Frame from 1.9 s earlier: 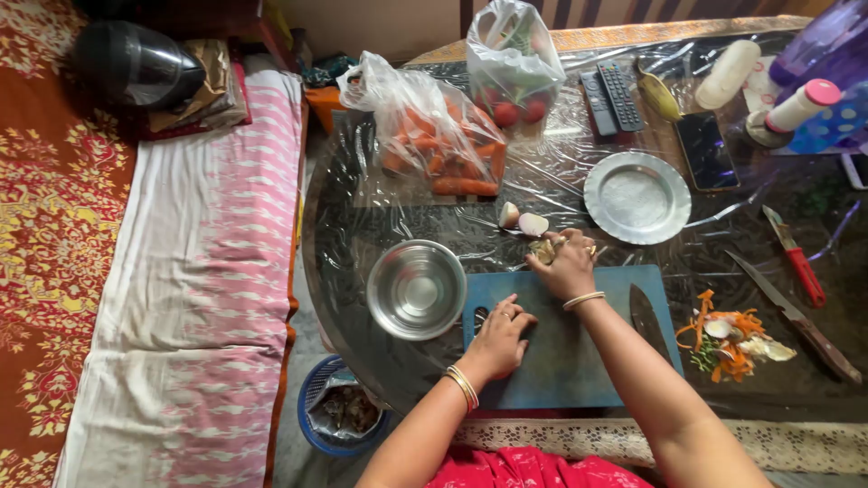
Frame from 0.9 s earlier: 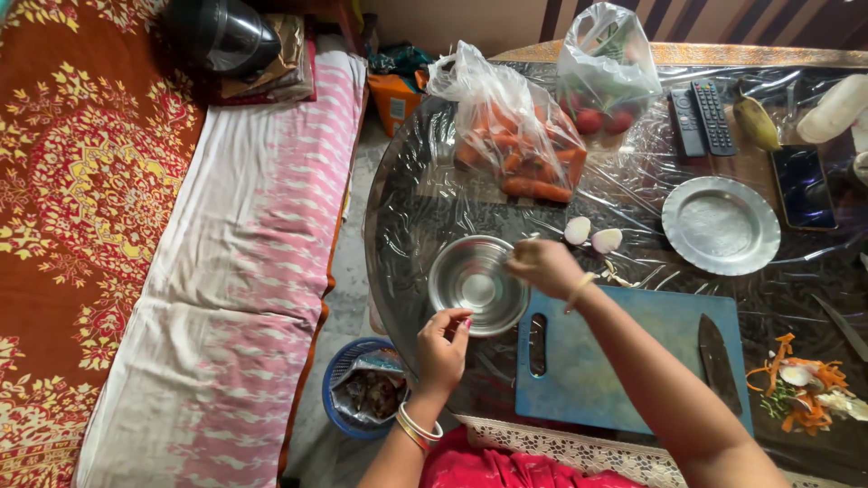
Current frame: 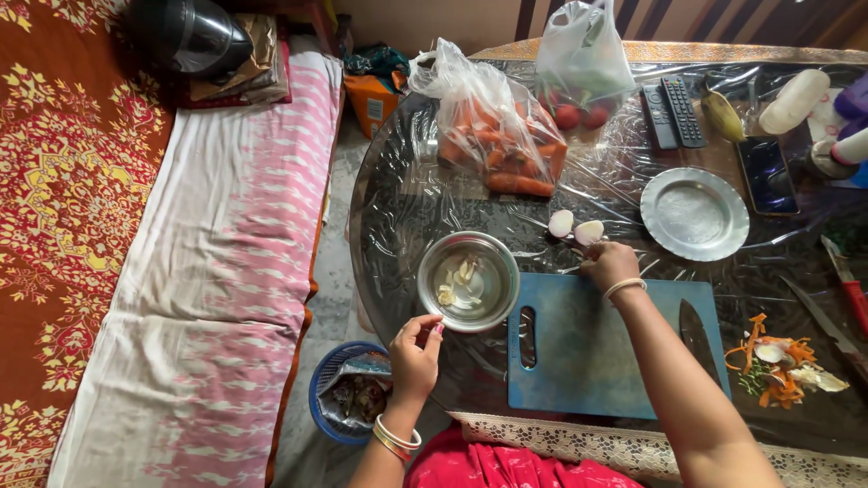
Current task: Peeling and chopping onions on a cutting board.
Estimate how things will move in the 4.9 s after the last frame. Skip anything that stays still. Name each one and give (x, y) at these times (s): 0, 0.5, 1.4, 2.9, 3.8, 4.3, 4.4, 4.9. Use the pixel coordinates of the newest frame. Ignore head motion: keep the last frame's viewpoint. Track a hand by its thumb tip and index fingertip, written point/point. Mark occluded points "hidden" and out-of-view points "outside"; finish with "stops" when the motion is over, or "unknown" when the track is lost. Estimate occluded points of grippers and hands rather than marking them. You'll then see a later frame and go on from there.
red onion half: (589, 232) (589, 232) (589, 232) (589, 232) (626, 327) (627, 356) (613, 356) (548, 296)
left hand: (438, 326)/(439, 318) (440, 319)/(442, 311) (441, 325)/(441, 317) (462, 300)/(466, 292) (602, 364)/(598, 325) (625, 379)/(621, 340) (616, 376)/(610, 340) (482, 291)/(482, 281)
right hand: (584, 263)/(587, 252) (543, 251)/(544, 239) (555, 267)/(553, 261) (525, 265)/(522, 261) (632, 333)/(595, 320) (627, 342)/(600, 341) (620, 337)/(585, 345) (587, 308)/(579, 289)

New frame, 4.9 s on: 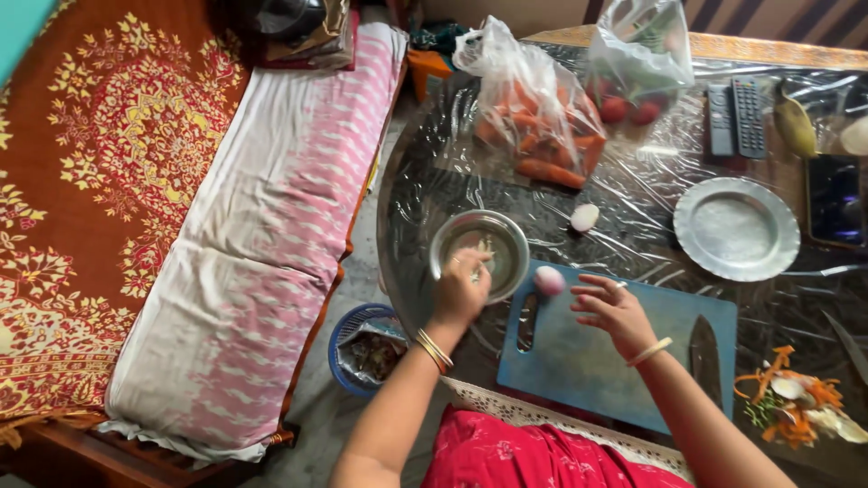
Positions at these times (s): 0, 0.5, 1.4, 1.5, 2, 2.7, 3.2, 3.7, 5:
red onion half: (548, 281) (558, 257) (476, 260) stops
red onion half: (585, 217) (585, 217) (565, 266) (571, 273) (652, 313) (672, 349) (692, 364) (815, 436) (745, 331)
piece of onion skin: hidden hidden hidden hidden hidden (621, 320) (618, 315) (722, 355) hidden
left hand: (481, 265)/(483, 255) (471, 284)/(475, 275) (542, 295)/(537, 284) (568, 308)/(559, 292) (611, 333)/(610, 323) (608, 317)/(611, 312) (616, 329)/(612, 324) (714, 367)/(704, 361) (690, 352)/(692, 327)
right hand: (585, 296)/(580, 278) (543, 271)/(559, 243) (567, 302)/(581, 265) (571, 315)/(593, 281) (601, 337)/(639, 324) (665, 348)/(630, 323) (662, 359)/(627, 337) (800, 440)/(765, 414) (692, 359)/(691, 347)

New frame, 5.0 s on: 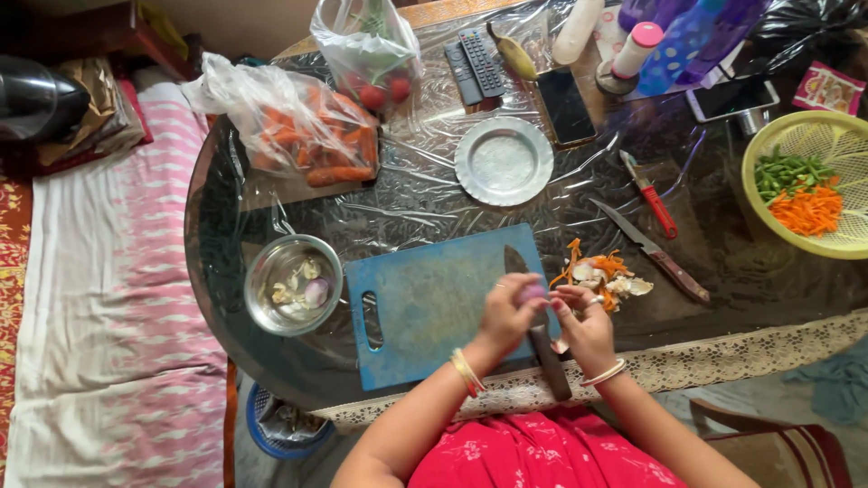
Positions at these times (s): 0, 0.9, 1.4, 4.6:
red onion half: (532, 294) (421, 315) (415, 318) (351, 272)
pile of vegetable peels: (597, 277) (582, 275) (557, 283) (338, 402)
left hand: (545, 303)/(541, 279) (435, 316)/(423, 297) (429, 318)/(417, 300) unknown
right hand: (559, 303)/(558, 291) (614, 237)/(612, 232) (556, 306)/(553, 268) (292, 397)/(294, 386)

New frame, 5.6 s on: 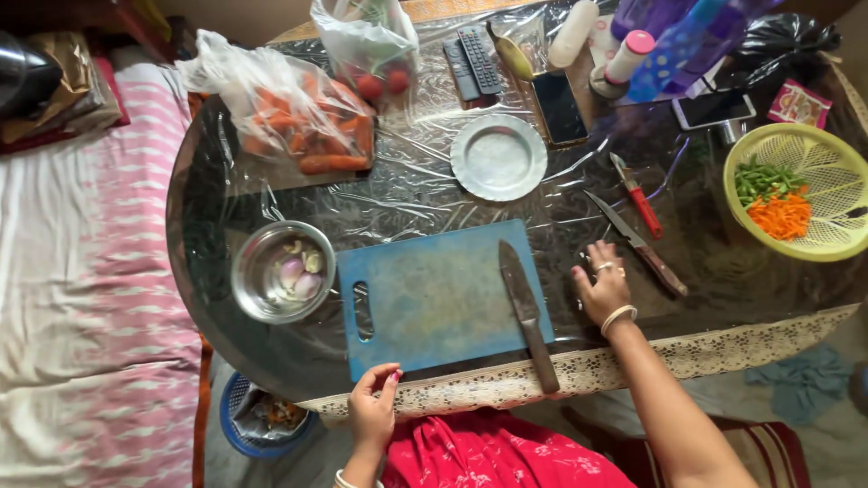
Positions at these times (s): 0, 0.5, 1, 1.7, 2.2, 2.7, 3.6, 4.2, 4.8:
small vegetable scraps: (583, 258) hidden hidden (585, 289) (585, 289) hidden hidden hidden hidden
left hand: (394, 375)/(396, 368) (430, 346)/(433, 340) (433, 346)/(436, 340) (431, 347)/(433, 341) (429, 346)/(431, 340) (429, 347)/(432, 341) (342, 435)/(345, 428) outside outside
right hand: (574, 273)/(592, 248) (557, 299)/(557, 295) (561, 289)/(560, 284) (599, 276)/(594, 267) (611, 301)/(603, 281) (601, 319)/(581, 296) (437, 331)/(436, 327) (289, 363)/(289, 365) (273, 376)/(276, 370)

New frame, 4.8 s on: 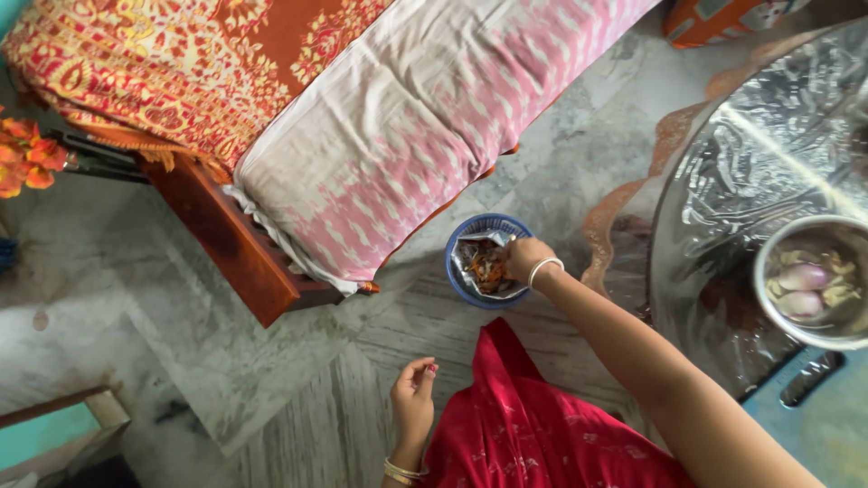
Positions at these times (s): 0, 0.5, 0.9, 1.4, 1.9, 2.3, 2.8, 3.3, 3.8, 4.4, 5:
left hand: (432, 367)/(432, 361) (500, 320)/(503, 314) (541, 309)/(544, 304) (621, 273)/(621, 266) outside outside outside outside outside outside outside
right hand: (510, 265)/(510, 261) (638, 349)/(618, 307) outside outside outside outside outside outside outside outside outside

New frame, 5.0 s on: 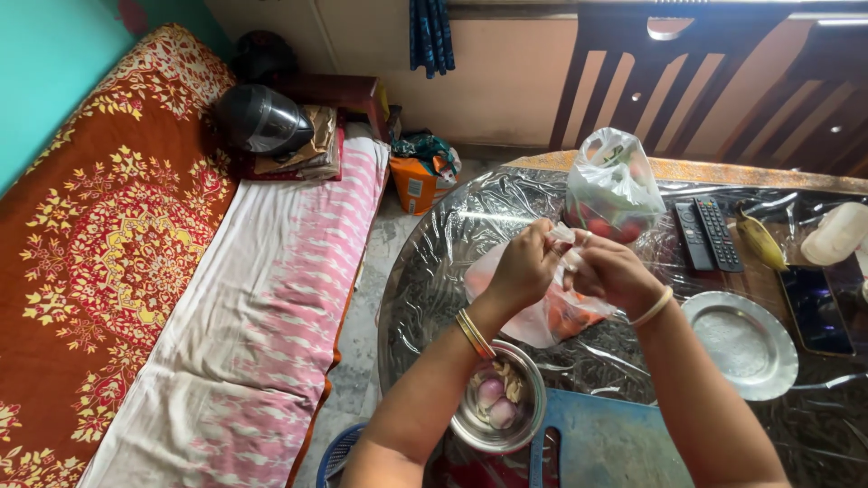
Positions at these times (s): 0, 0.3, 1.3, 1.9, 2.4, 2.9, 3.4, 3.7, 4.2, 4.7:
plastic bag of carrots: (540, 296) (542, 300) (548, 278) stops
plastic bag of tomatoes and green vegetables: (613, 186) (613, 186) (609, 195) (632, 179) (712, 307) (631, 357) (591, 385) (585, 379) (579, 378) (579, 372)
left hand: (563, 241)/(552, 236) (552, 231)/(546, 238) (486, 244)/(449, 219) (500, 253)/(490, 230) (625, 282)/(598, 235) (570, 359)/(577, 350) (585, 354)/(587, 336) (583, 334)/(582, 338) (573, 325)/(570, 326) (529, 324)/(522, 320)
right hand: (580, 251)/(562, 247) (569, 265)/(572, 247) (652, 209)/(655, 208) (679, 134)/(674, 140) (763, 191)/(762, 196) (680, 353)/(673, 339) (576, 378)/(582, 325) (598, 331)/(587, 329) (589, 347)/(585, 326) (614, 384)/(615, 385)

